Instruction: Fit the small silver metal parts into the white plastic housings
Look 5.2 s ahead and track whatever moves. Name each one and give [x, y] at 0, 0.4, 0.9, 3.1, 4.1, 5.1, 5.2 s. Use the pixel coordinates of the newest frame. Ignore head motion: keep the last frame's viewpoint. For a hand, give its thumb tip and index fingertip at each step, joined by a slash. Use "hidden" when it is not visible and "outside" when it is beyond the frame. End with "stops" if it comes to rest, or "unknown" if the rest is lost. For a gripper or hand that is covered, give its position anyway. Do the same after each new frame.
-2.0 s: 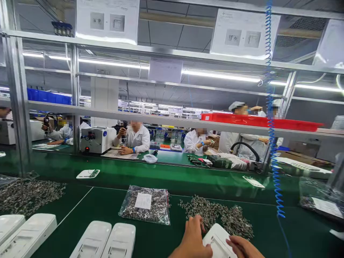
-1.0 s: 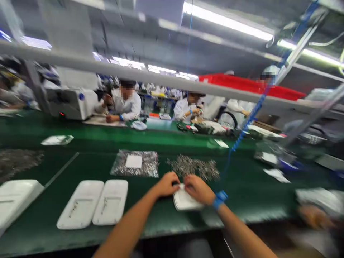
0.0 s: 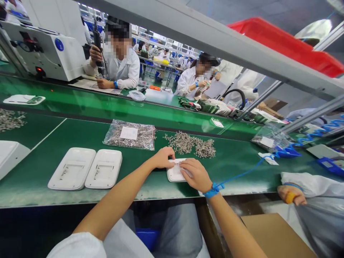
white plastic housing: [178, 171] [178, 171] [179, 171] [113, 163] [111, 166] stops
left hand: [173, 164]/[173, 161] [173, 164]/[173, 162] [174, 164]/[173, 161] [145, 151]/[140, 144] [187, 150]/[189, 150] [185, 150]/[187, 154] [186, 150]/[187, 155]
right hand: [183, 170]/[180, 167] [184, 171]/[177, 167] [184, 172]/[177, 166] [196, 146]/[193, 141] [192, 148]/[194, 146] [190, 150]/[186, 147] [190, 150]/[187, 147]

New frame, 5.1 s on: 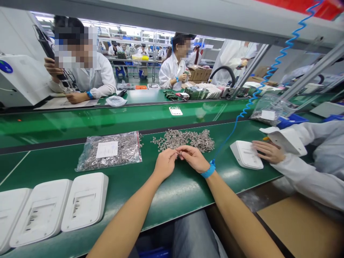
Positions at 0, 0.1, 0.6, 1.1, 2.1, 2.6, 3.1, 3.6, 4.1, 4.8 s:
left hand: [176, 153]/[179, 158] [176, 153]/[179, 159] [177, 155]/[179, 162] [177, 154]/[178, 161] [178, 161]/[175, 167] unknown
right hand: [181, 153]/[177, 150] [181, 153]/[177, 149] [179, 153]/[178, 154] [181, 152]/[180, 153] [179, 154]/[179, 158] unknown

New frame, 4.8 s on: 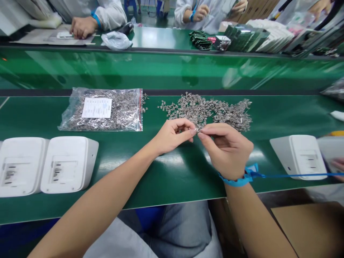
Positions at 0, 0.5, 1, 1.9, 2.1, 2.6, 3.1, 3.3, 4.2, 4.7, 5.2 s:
white plastic housing: [301, 157] [301, 157] [301, 157] [301, 157] [301, 157] [301, 157] [301, 157] [301, 157] [301, 157] [277, 158] [208, 170]
small silver metal part: [197, 130] [198, 129] [198, 129] [196, 130] [197, 129] [200, 126] [201, 127] [200, 127] [215, 121] hidden hidden
left hand: [203, 132]/[196, 133] [200, 129]/[194, 131] [198, 130]/[196, 133] [192, 128]/[192, 131] [195, 129]/[194, 134] [197, 127]/[194, 133] [199, 130]/[197, 135] [195, 131]/[199, 136] [183, 131]/[186, 134] [183, 132]/[186, 133] [201, 158]/[194, 152]
right hand: [200, 134]/[202, 133] [202, 134]/[203, 133] [202, 132]/[201, 133] [200, 135]/[200, 135] [200, 135]/[202, 135] [204, 133]/[206, 134] [206, 131]/[206, 132] [205, 130]/[201, 130] [217, 124]/[218, 126] [286, 163]/[284, 156] [214, 152]/[211, 148]

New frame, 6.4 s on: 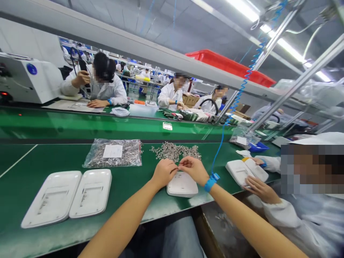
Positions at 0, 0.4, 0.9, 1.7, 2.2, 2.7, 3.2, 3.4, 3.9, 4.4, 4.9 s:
white plastic housing: [182, 183] [183, 185] [183, 185] [184, 185] [183, 186] [181, 187] [181, 187] [181, 187] [180, 187] [182, 182] [236, 170]
left hand: [177, 168]/[177, 170] [172, 172]/[170, 173] [172, 173]/[170, 173] [172, 173]/[170, 174] [175, 175]/[171, 174] [175, 176]/[171, 174] [175, 176]/[171, 173] [175, 177]/[171, 174] [176, 177]/[171, 174] [175, 175]/[171, 173] [173, 165]/[172, 162]
right hand: [179, 166]/[180, 164] [180, 173]/[178, 177] [177, 175]/[177, 176] [176, 177]/[178, 174] [182, 178]/[183, 179] [182, 178]/[182, 182] [182, 178]/[181, 176] [182, 178]/[181, 178] [181, 178]/[180, 180] [182, 192]/[180, 189] [176, 216]/[180, 213]

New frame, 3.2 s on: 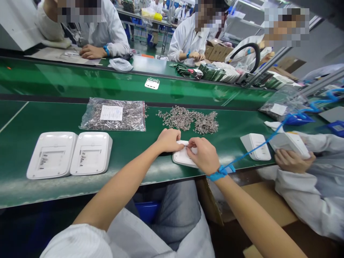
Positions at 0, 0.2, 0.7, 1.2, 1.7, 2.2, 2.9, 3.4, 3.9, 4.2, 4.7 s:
white plastic housing: [186, 155] [186, 154] [185, 154] [188, 151] [261, 144] stops
left hand: [181, 145]/[177, 142] [181, 146]/[178, 142] [183, 146]/[178, 143] [181, 144]/[177, 142] [181, 134]/[180, 130] [175, 129]/[176, 129] [173, 134]/[174, 133] [175, 124]/[175, 125] [178, 126]/[176, 126] [176, 127]/[176, 128] [176, 123]/[176, 120]
right hand: [190, 148]/[189, 146] [190, 148]/[188, 148] [189, 148]/[187, 149] [188, 162]/[186, 160] [178, 181]/[182, 180] [177, 181]/[182, 179] [187, 173]/[193, 173] [174, 128]/[174, 126] [180, 126]/[176, 128] [180, 127]/[176, 132] [181, 127]/[179, 134]

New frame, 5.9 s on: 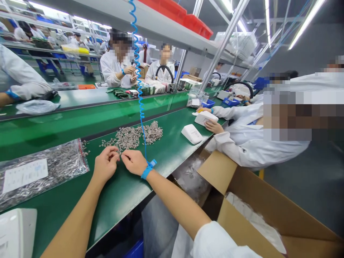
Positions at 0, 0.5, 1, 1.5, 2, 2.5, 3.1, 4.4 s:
white plastic housing: [15, 237] [15, 237] [15, 237] [15, 237] [15, 237] [15, 237] [14, 251] [107, 225]
small silver metal part: hidden [126, 151] [126, 156] [128, 154] [128, 156] [128, 157] [125, 157] [121, 168]
left hand: [120, 155]/[120, 150] [124, 155]/[124, 153] [124, 156]/[125, 156] [128, 155]/[128, 152] [125, 157]/[127, 156] [99, 180]/[99, 172] outside [106, 251]/[87, 243]
right hand: [123, 156]/[125, 162] [127, 150]/[125, 151] [126, 151]/[127, 157] [128, 149]/[129, 158] [125, 151]/[129, 161] [125, 156]/[130, 163] [125, 156]/[130, 163] [123, 166]/[123, 173]

